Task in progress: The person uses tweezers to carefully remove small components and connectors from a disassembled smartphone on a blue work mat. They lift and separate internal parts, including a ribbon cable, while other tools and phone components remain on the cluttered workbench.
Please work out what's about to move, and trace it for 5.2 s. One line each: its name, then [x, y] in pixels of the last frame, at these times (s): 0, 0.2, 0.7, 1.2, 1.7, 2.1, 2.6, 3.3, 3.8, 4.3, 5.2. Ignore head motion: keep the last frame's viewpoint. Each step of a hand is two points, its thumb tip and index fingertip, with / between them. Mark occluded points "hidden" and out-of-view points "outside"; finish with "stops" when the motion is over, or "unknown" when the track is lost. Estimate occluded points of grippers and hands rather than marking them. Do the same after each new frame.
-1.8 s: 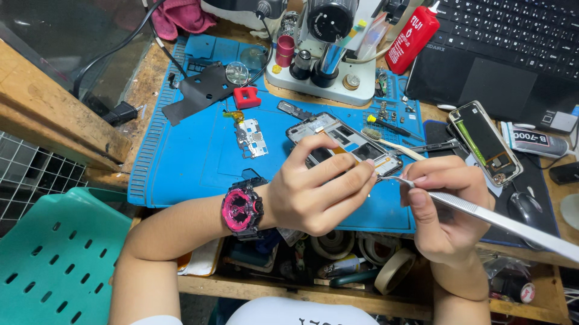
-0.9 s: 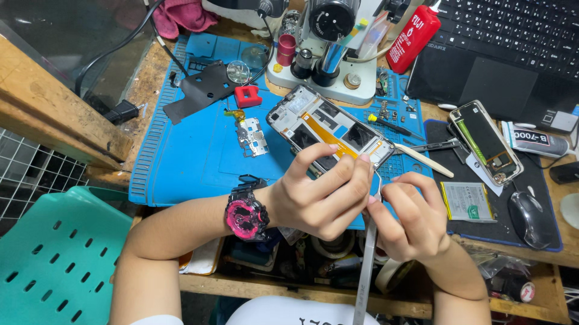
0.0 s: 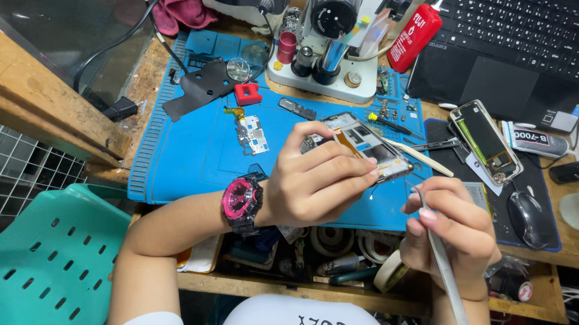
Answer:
opened smartphone frame with orange ribbon cable: [355, 150] [361, 156] [366, 169] [367, 175] [362, 202] [362, 209] [360, 214] [356, 209] [357, 206] stops
curved metal tweezers: [443, 264] [453, 266] [518, 79] [495, 77] [493, 276] [499, 258] [496, 265] [459, 276] [468, 279] [476, 266] [492, 259]
left hand: [365, 183]/[371, 176] [369, 190]/[375, 185] [366, 192]/[372, 183] [366, 187]/[373, 179] [369, 215]/[376, 205] [366, 227]/[380, 216] [367, 229]/[383, 216] [364, 226]/[378, 212] stops
right hand: [405, 215]/[433, 212] [423, 240]/[437, 221] [534, 53]/[525, 59] [501, 48]/[500, 53] [524, 276]/[430, 245] [486, 237]/[436, 240] [475, 254]/[426, 245] [469, 298]/[411, 240] [486, 309]/[415, 244] [474, 273]/[417, 237] [482, 264]/[422, 234]

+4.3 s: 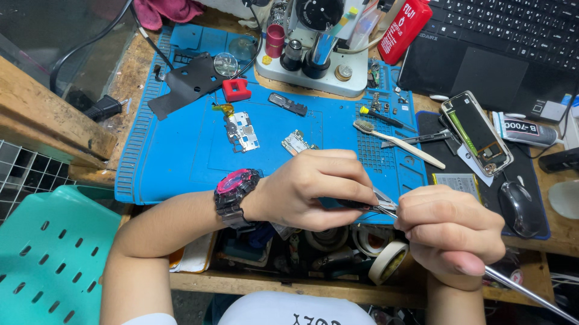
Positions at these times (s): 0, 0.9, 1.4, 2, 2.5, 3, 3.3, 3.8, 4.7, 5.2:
curved metal tweezers: [470, 261] [486, 253] [484, 252] [471, 261] [483, 247] [482, 235] [479, 241] [473, 248] [469, 256] [501, 232]
right hand: [469, 268]/[412, 232] [476, 259]/[416, 229] [476, 262]/[414, 233] [466, 282]/[406, 239] [508, 271]/[422, 241] [475, 236]/[423, 228] [470, 246]/[419, 231] [464, 269]/[416, 236] [462, 274]/[409, 237] [526, 217]/[443, 221]

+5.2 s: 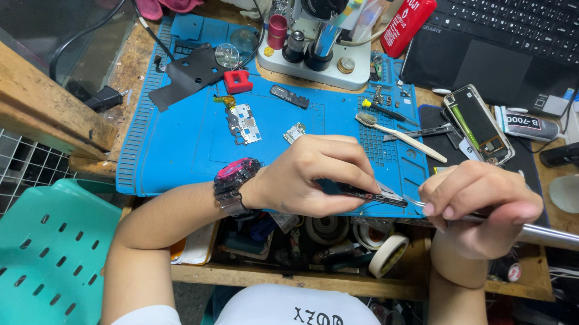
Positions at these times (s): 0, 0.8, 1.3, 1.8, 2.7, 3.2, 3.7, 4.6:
opened smartphone frame with orange ribbon cable: [355, 187] [337, 143] [338, 147] [333, 142] [327, 142] [322, 145] [327, 148] [323, 145]
curved metal tweezers: [507, 226] [499, 258] [485, 246] [487, 234] [479, 215] [483, 175] stops
left hand: [359, 203]/[373, 192] [356, 189]/[365, 191] [358, 191]/[365, 198] [347, 188]/[359, 191] [350, 183]/[350, 188] [353, 183]/[355, 185] [357, 178]/[354, 191] [351, 185]/[356, 183]
right hand: [534, 210]/[447, 215] [558, 269]/[452, 238] [537, 296]/[448, 224] [534, 267]/[445, 210] [500, 233]/[445, 191] [492, 175]/[425, 189] [498, 182]/[432, 190] [500, 174]/[429, 190]

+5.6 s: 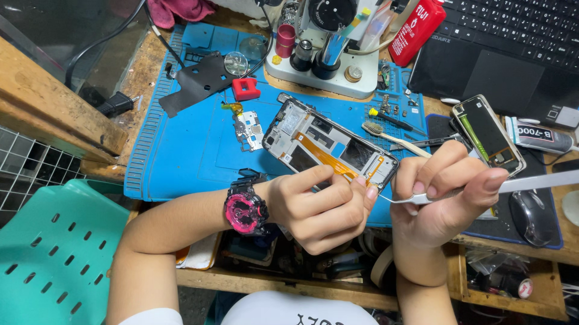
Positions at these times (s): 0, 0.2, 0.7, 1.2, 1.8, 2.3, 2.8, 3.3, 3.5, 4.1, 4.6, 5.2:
opened smartphone frame with orange ribbon cable: [330, 152] [330, 151] [328, 150] [324, 146] [343, 160] [358, 195] [359, 208] [358, 212] [358, 213] [361, 206] [343, 173] [345, 175]
curved metal tweezers: [489, 188] [489, 188] [489, 196] [484, 173] [505, 185] [505, 234] [512, 248] [495, 255] [495, 256] [500, 255] [418, 190] [373, 154]
left hand: [358, 189]/[362, 191] [358, 188]/[360, 190] [355, 196]/[361, 189] [358, 197]/[361, 186] [365, 194]/[369, 202] [369, 208]/[382, 194] [372, 225]/[380, 206] [371, 228]/[381, 212] [370, 229]/[381, 211] [371, 226]/[378, 212] [362, 238]/[370, 217] [365, 225]/[368, 215]
right hand: [509, 181]/[439, 197] [510, 181]/[438, 197] [487, 191]/[431, 196] [504, 170]/[430, 189] [551, 173]/[467, 185] outside/[525, 203] [559, 295]/[509, 220] [549, 319]/[477, 226] [533, 312]/[466, 228] [554, 314]/[499, 225] outside/[541, 164] [360, 169]/[363, 168]

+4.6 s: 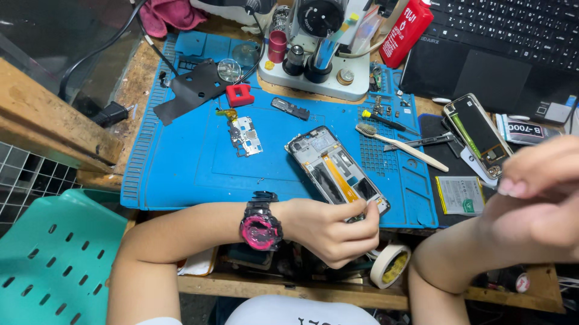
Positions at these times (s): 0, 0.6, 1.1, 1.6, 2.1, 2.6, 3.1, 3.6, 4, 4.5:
opened smartphone frame with orange ribbon cable: [337, 175] [340, 177] [393, 157] [380, 187] [372, 181] [370, 187] stops
curved metal tweezers: [411, 191] [367, 156] [416, 134] [392, 163] [382, 155] [391, 141] [405, 118] [422, 118] [505, 63] [519, 98]
small phone motherboard: [298, 149] [298, 149] [298, 149] [298, 149] [301, 157] [301, 130] [361, 119] [383, 119] [371, 117] [362, 115]
left hand: [357, 240]/[365, 218] [360, 226]/[364, 217] [369, 294]/[371, 280] [299, 166]/[312, 131] [289, 166]/[293, 143] [303, 148]/[306, 122] [349, 159]/[361, 122] [341, 142]/[343, 138] [337, 135]/[338, 130] [337, 136]/[340, 131]
right hand: [567, 166]/[528, 162] [354, 171]/[357, 170] [405, 144]/[401, 137] [385, 171]/[385, 164] [376, 164]/[378, 158] [389, 129]/[396, 134] [385, 137]/[382, 129] [415, 115]/[412, 109] [517, 62]/[524, 29] [535, 67]/[484, 82]

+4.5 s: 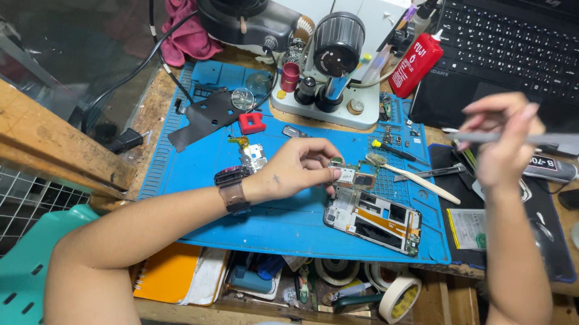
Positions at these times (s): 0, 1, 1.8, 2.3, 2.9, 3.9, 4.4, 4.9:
curved metal tweezers: [516, 138] [427, 202] [428, 204] [430, 209] [436, 206] [475, 164] [448, 193] [447, 194]
small phone motherboard: [354, 176] [359, 169] [359, 171] [365, 171] [365, 167] [375, 168] [370, 178] [368, 179]
left hand: [335, 173]/[338, 167] [341, 176]/[345, 168] [342, 178]/[348, 172] [341, 179]/[348, 172] [340, 177]/[347, 169] [342, 180]/[354, 171] [341, 183]/[353, 159] [342, 186]/[353, 164]
right hand: [529, 110]/[480, 121] [390, 187]/[394, 183] [390, 187]/[393, 182] [387, 189]/[391, 185] [393, 183]/[397, 179] [443, 165]/[424, 164] [398, 181]/[390, 176] [394, 180]/[388, 178]

